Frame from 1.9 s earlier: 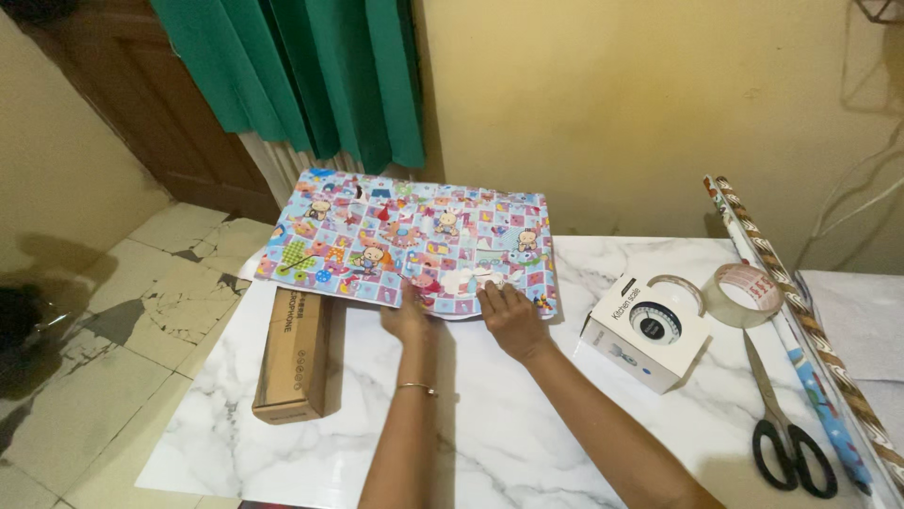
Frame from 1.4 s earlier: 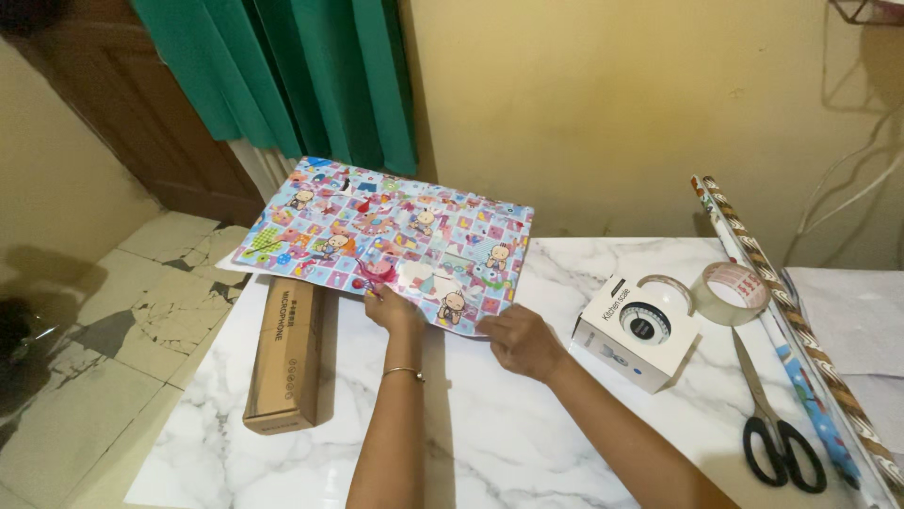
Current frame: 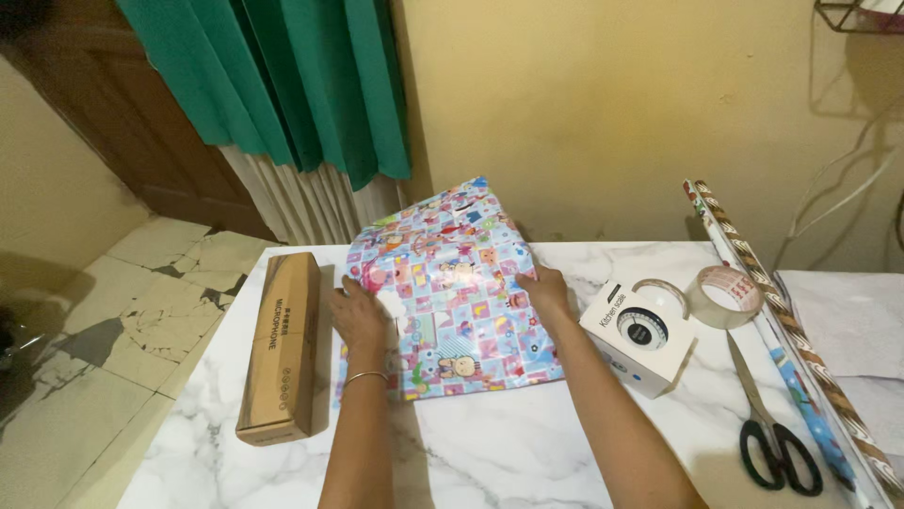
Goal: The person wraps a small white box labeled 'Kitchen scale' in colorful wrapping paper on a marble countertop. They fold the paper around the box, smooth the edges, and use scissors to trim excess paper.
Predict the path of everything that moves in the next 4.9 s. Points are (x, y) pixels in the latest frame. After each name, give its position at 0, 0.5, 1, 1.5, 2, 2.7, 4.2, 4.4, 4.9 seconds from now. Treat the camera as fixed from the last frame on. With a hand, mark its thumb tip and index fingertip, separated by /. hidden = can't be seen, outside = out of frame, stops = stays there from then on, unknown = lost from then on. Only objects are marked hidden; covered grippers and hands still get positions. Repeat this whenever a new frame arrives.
colorful cartoon wrapping paper sheet: (445, 290) (436, 260) (460, 239) (442, 250) (443, 255) (444, 258) (453, 252) (464, 255) (474, 257)
left hand: (374, 291)/(342, 272) (488, 302)/(474, 268) (420, 318)/(433, 287) (455, 300)/(459, 266) (463, 293)/(471, 263) (472, 285)/(474, 263) (528, 318)/(491, 275) (509, 300)/(462, 269) (381, 286)/(385, 295)
right hand: (520, 280)/(522, 281) (491, 267)/(493, 265) (538, 232)/(543, 229) (531, 235)/(534, 234) (545, 219)/(568, 204) (593, 212)/(629, 220) (502, 273)/(507, 247) (519, 260)/(522, 233) (540, 262)/(535, 239)

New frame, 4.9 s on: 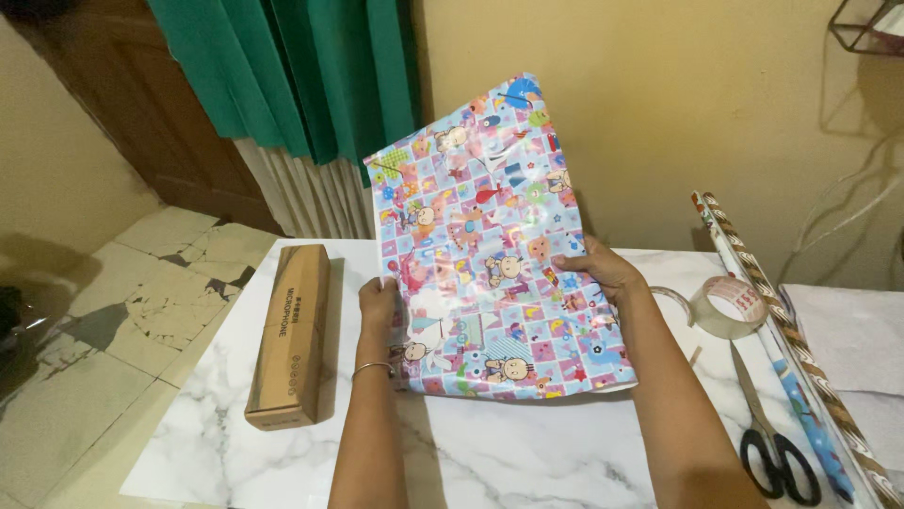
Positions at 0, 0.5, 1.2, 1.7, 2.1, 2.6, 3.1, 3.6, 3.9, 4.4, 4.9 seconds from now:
colorful cartoon wrapping paper sheet: (487, 254) (458, 268) (464, 289) (471, 284) (476, 284) (488, 294) (490, 292) (490, 293) (489, 293) (488, 294) (479, 292)
left hand: (392, 278)/(396, 287) (376, 283)/(372, 296) (403, 297)/(389, 280) (413, 297)/(380, 265) (404, 323)/(383, 299) (398, 323)/(383, 314) (404, 297)/(391, 291) (408, 291)/(401, 307) (404, 321)/(394, 315) (395, 337)/(380, 337) (394, 315)/(393, 320)
right hand: (555, 263)/(550, 240) (533, 263)/(548, 251) (563, 284)/(567, 281) (554, 296)/(568, 282) (506, 288)/(523, 255) (452, 302)/(472, 271) (456, 293)/(478, 265) (455, 294)/(472, 269) (435, 320)/(450, 282) (429, 328)/(445, 283) (433, 346)/(434, 291)

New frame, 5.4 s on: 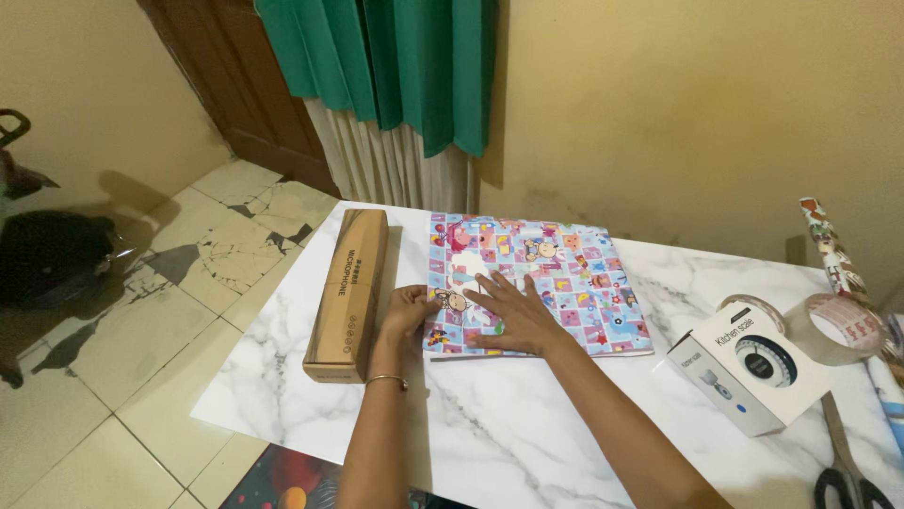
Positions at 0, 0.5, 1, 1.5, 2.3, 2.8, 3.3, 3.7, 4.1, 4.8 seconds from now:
colorful cartoon wrapping paper sheet: (530, 283) (529, 286) (527, 287) (527, 288) (530, 299) (516, 310) (523, 323) (523, 326) (515, 328) (517, 330)
left hand: (441, 303)/(441, 295) (438, 293)/(439, 296) (435, 292)/(441, 294) (441, 289)/(438, 299) (437, 291)/(430, 294) (425, 270)/(414, 279) (437, 270)/(421, 280) (431, 273)/(422, 283) (428, 273)/(418, 278) (426, 272)/(419, 276)
right hand: (470, 350)/(467, 291) (476, 375)/(466, 301) (446, 374)/(449, 302) (446, 372)/(449, 303) (474, 320)/(480, 284) (463, 347)/(468, 300) (473, 322)/(475, 283) (465, 335)/(478, 282) (501, 291)/(513, 255) (532, 302)/(554, 267)

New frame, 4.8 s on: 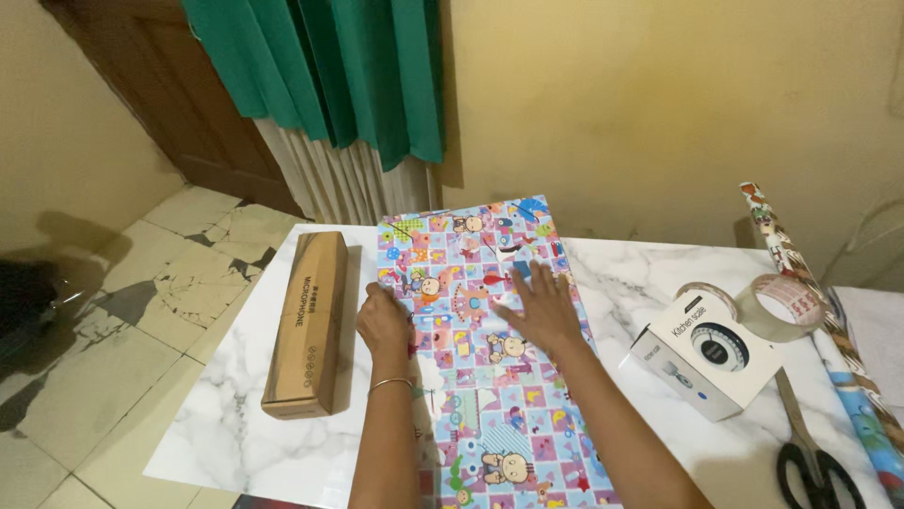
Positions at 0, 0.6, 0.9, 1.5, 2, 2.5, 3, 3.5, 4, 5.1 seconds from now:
left hand: (389, 290)/(382, 295) (392, 297)/(388, 296) (388, 295)/(369, 284) (395, 258)/(381, 250) (392, 252)/(391, 252) (391, 255)/(387, 247) (394, 244)/(383, 247) (390, 241)/(374, 230) (386, 244)/(387, 241) (385, 259)/(382, 257)
right hand: (499, 309)/(517, 271) (458, 310)/(458, 276) (437, 317)/(447, 277) (438, 339)/(445, 296) (439, 325)/(445, 277) (430, 294)/(438, 264) (437, 290)/(449, 254) (437, 291)/(452, 250) (447, 273)/(456, 243) (436, 283)/(451, 247)

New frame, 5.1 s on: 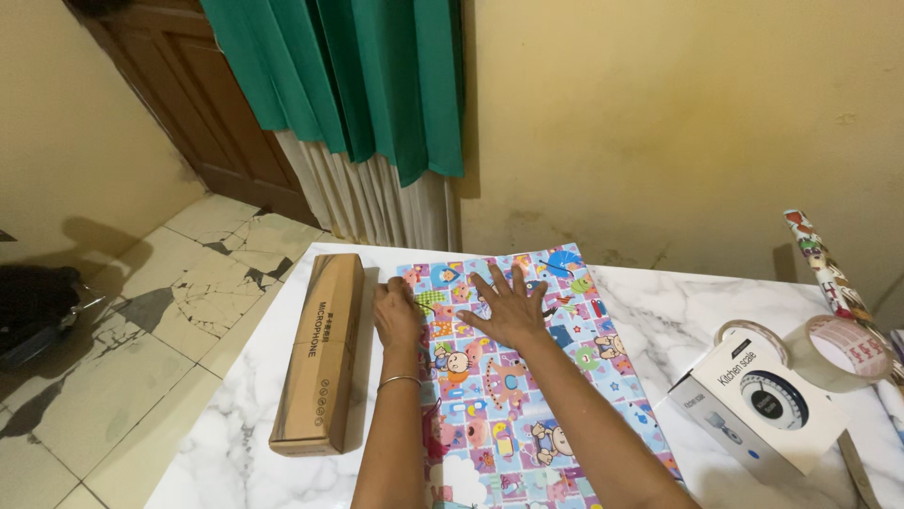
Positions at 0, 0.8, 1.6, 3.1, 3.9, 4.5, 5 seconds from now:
colorful cartoon wrapping paper sheet: (516, 385) (516, 380) (517, 390) (507, 388) (511, 393) (500, 365) (499, 368)
left hand: (405, 287)/(401, 284) (406, 299)/(406, 276) (407, 311)/(392, 312) (514, 322)/(468, 285) (462, 331)/(406, 310) (476, 331)/(415, 300) (479, 335)/(417, 300)

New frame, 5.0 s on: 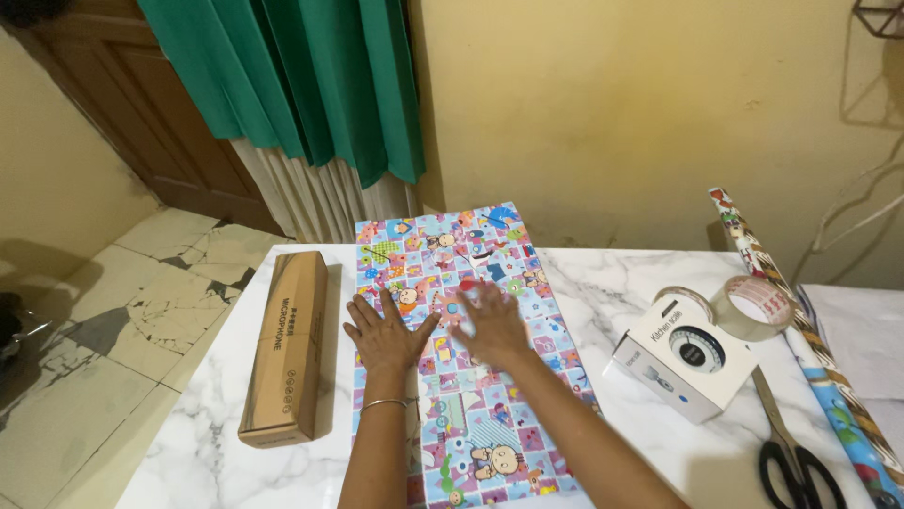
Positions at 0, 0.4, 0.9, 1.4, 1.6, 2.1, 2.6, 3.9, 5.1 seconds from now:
colorful cartoon wrapping paper sheet: (459, 344) (456, 341) (458, 322) (457, 330) (460, 329) (478, 278) (463, 307) (469, 304) (426, 322)
left hand: (439, 315)/(379, 288) (436, 314)/(377, 289) (440, 328)/(383, 303) (428, 333)/(376, 324) (410, 326)/(363, 310) (389, 291)/(367, 306) (370, 301)/(360, 294) (384, 325)/(352, 323) (518, 273)/(527, 258)
right hand: (449, 327)/(463, 287) (494, 345)/(520, 298) (474, 307)/(491, 267) (529, 270)/(544, 275) (537, 263)/(544, 265) (559, 220)/(559, 218) (535, 269)/(542, 271) (541, 261)/(551, 263) (521, 277)/(523, 274)

